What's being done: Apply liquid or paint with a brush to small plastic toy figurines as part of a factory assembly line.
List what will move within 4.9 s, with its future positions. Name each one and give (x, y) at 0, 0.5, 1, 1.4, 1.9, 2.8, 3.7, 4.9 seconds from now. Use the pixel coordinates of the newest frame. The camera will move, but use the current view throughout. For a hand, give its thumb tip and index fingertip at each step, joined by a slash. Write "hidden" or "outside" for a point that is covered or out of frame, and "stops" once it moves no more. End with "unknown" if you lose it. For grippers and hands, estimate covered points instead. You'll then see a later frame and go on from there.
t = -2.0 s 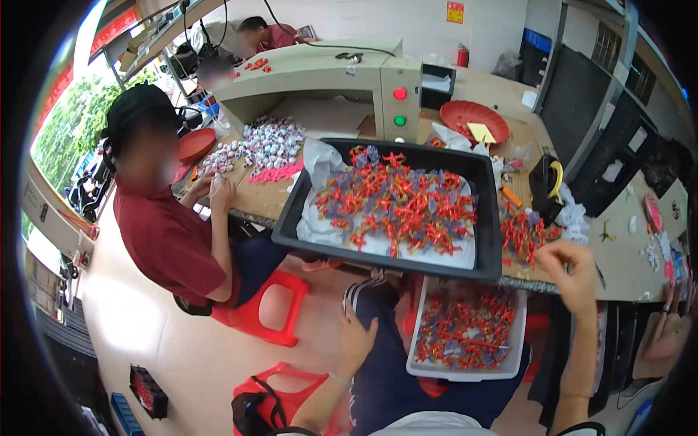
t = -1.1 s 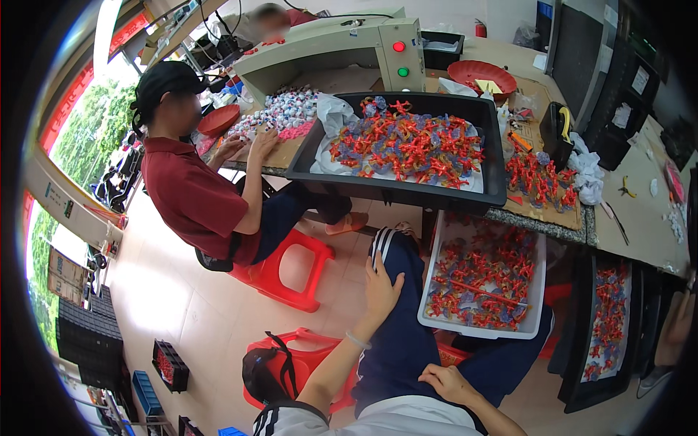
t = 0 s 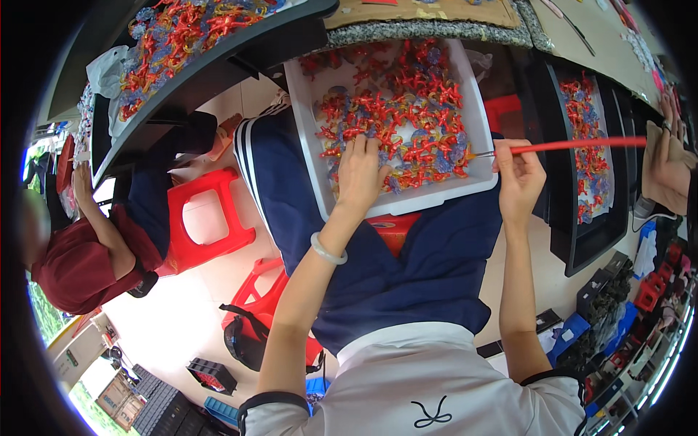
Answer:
red-handled paintbrush: (558, 145) (523, 200) (512, 205) (512, 195) (512, 191) (498, 178) (446, 208) (486, 237)
red figurine with yellow swirls and blue base: hidden (377, 159) (373, 180) (374, 187) (378, 198) (379, 203) (383, 203) (368, 202)
left hand: (374, 163)/(372, 146) (380, 183)/(367, 161) (392, 198)/(379, 175) (390, 208)/(373, 189) (388, 219)/(373, 209) (389, 226)/(369, 214) (390, 223)/(363, 202) (376, 221)/(370, 179)
right hand: (494, 148)/(492, 145) (496, 180)/(482, 170) (434, 198)/(430, 188) (421, 190)/(421, 186) (425, 187)/(424, 187) (430, 178)/(424, 179) (400, 189)/(391, 178) (399, 212)/(397, 196)

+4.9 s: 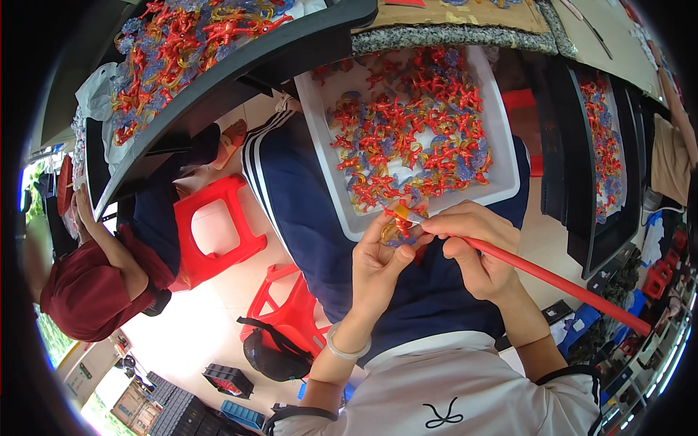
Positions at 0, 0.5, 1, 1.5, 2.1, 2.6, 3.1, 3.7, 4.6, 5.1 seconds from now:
red-handled paintbrush: (522, 264) (546, 243) (547, 242) (548, 258) (550, 262) (567, 280) (550, 286) (556, 283) (578, 246) (584, 245)
red figurine with yellow swirls and blue base: (400, 226) (397, 222) (397, 223) (404, 228) (409, 235) (419, 248) (425, 248) (418, 243) (77, 108) hidden
left hand: (411, 247)/(400, 199) (403, 244)/(397, 195) (416, 246)/(393, 198) (425, 244)/(397, 201) (410, 261)/(413, 206) (426, 274)/(420, 218) (437, 275)/(423, 217) (431, 271)/(418, 216) (128, 105)/(86, 87) (347, 168)/(306, 137)
right hand: (440, 243)/(436, 226) (448, 246)/(444, 231) (450, 238)/(447, 231) (442, 249)/(441, 242) (469, 253)/(462, 245) (477, 267)/(472, 261) (480, 260)/(476, 251) (479, 259)/(473, 254) (524, 233)/(505, 234) (552, 217)/(533, 209)

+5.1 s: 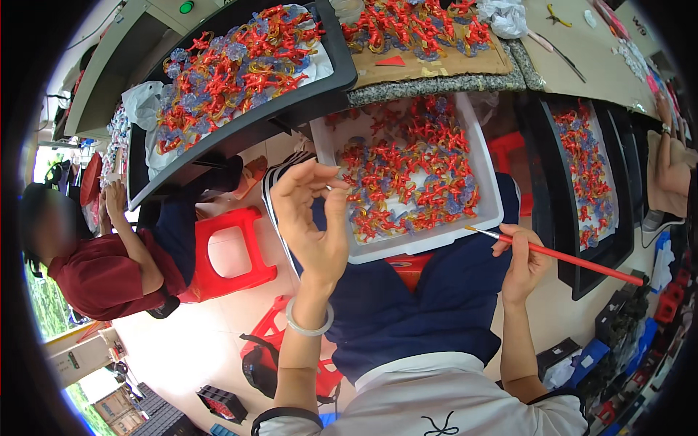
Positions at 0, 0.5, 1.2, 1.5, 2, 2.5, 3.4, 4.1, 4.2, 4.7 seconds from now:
red-handled paintbrush: (554, 254) (543, 254) (537, 247) (539, 245) (518, 247) (447, 277) (496, 287) (525, 255) (519, 265) (528, 250)
red figurine with yellow swirls and blue base: hidden hidden hidden hidden (401, 203) (400, 252) (404, 246) (407, 248) (407, 248) (404, 254)
left hand: (340, 188)/(312, 163) (376, 187)/(373, 172) (398, 167)/(393, 145) (396, 169)/(393, 148) (404, 213)/(402, 188) (361, 230)/(415, 232) (407, 265)/(397, 218) (409, 270)/(402, 218) (407, 270)/(405, 220) (420, 280)/(404, 223)
right hand: (519, 231)/(503, 227) (503, 235)/(491, 227) (490, 235)/(480, 230) (492, 233)/(481, 228) (493, 224)/(486, 215) (412, 265)/(419, 261) (436, 262)/(436, 245) (444, 260)/(437, 254) (448, 264)/(440, 259) (448, 268)/(443, 263)

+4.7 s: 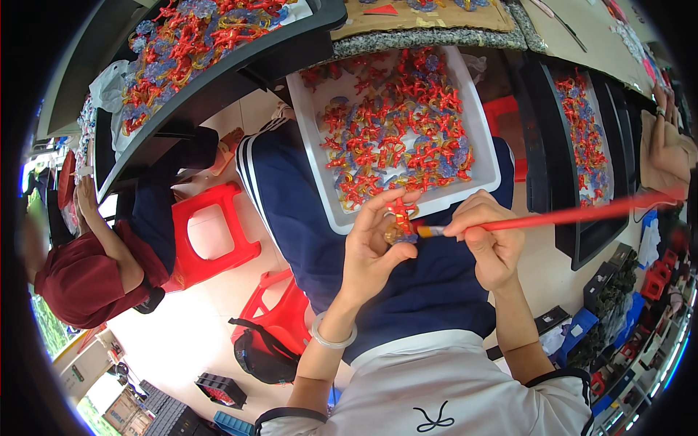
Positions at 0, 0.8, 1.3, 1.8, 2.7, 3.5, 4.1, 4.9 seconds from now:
red-handled paintbrush: (545, 218) (550, 228) (545, 226) (541, 247) (475, 238) (473, 242) (476, 240) (476, 234)
left hand: (422, 251)/(399, 186) (411, 238)/(404, 195) (409, 245)/(391, 185) (409, 246)/(390, 186) (414, 239)/(396, 188) (401, 226)/(403, 227) (403, 223)/(407, 219) (395, 217)/(408, 220)
right hand: (457, 237)/(449, 231) (436, 249)/(435, 233) (435, 254)/(432, 236) (448, 256)/(439, 239) (415, 211)/(429, 203) (418, 211)/(435, 211) (414, 206)/(432, 206) (407, 197)/(426, 199)

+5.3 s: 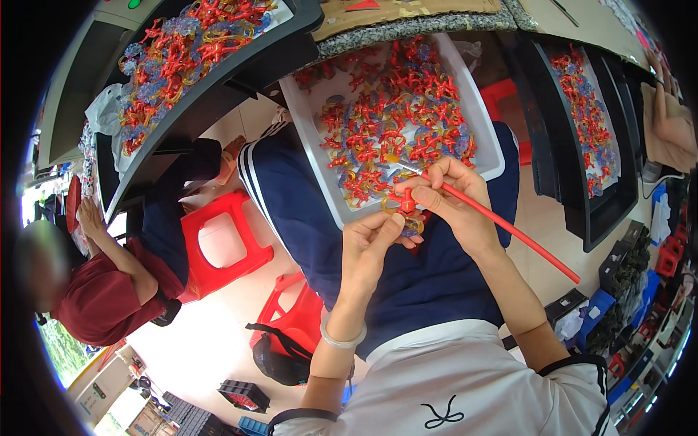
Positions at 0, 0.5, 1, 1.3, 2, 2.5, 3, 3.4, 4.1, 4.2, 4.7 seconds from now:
red-handled paintbrush: (486, 214) (473, 227) (481, 216) (490, 211) (485, 217) (493, 211) (492, 229) (492, 227) (498, 225) (498, 223) (499, 233)
red figurine with yellow swirls and blue base: (408, 210) (407, 210) (415, 202) (413, 209) (414, 221) (407, 210) (414, 218) (419, 222) stops
left hand: (398, 215)/(414, 215) (407, 222)/(404, 212) (413, 215)/(408, 202) (407, 215)/(415, 210) (398, 221)/(427, 225) (405, 220)/(401, 210) (408, 227)/(406, 217) (406, 225)/(418, 218) (402, 220)/(426, 222) (401, 220)/(429, 221) (392, 219)/(427, 216)
right hand: (416, 191)/(434, 189) (416, 203)/(438, 199) (425, 195)/(449, 190) (435, 188)/(453, 182) (433, 194)/(448, 192) (439, 185)/(454, 183) (422, 194)/(447, 191) (422, 188)/(448, 187) (423, 181)/(447, 185) stops

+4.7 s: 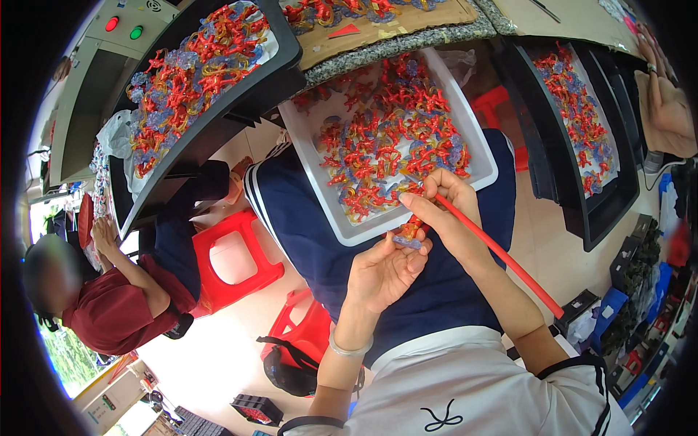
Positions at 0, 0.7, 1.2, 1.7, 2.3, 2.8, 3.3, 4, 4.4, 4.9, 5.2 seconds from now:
red-handled paintbrush: (485, 239) (471, 223) (467, 225) (453, 226) stops
red figurine with yellow swirls and blue base: (411, 230) (411, 219) (406, 212) (396, 220) (389, 222) (396, 221) stops
left hand: (382, 232)/(416, 227) (392, 232)/(424, 230) (395, 231)/(385, 210) (397, 240)/(386, 217) (390, 240)/(379, 220) (394, 241)/(384, 221) stops
right hand: (407, 195)/(433, 198) (416, 206)/(413, 200) (420, 205)/(421, 196) (408, 212)/(405, 199) (402, 211)/(398, 200) (406, 208)/(402, 198) stops

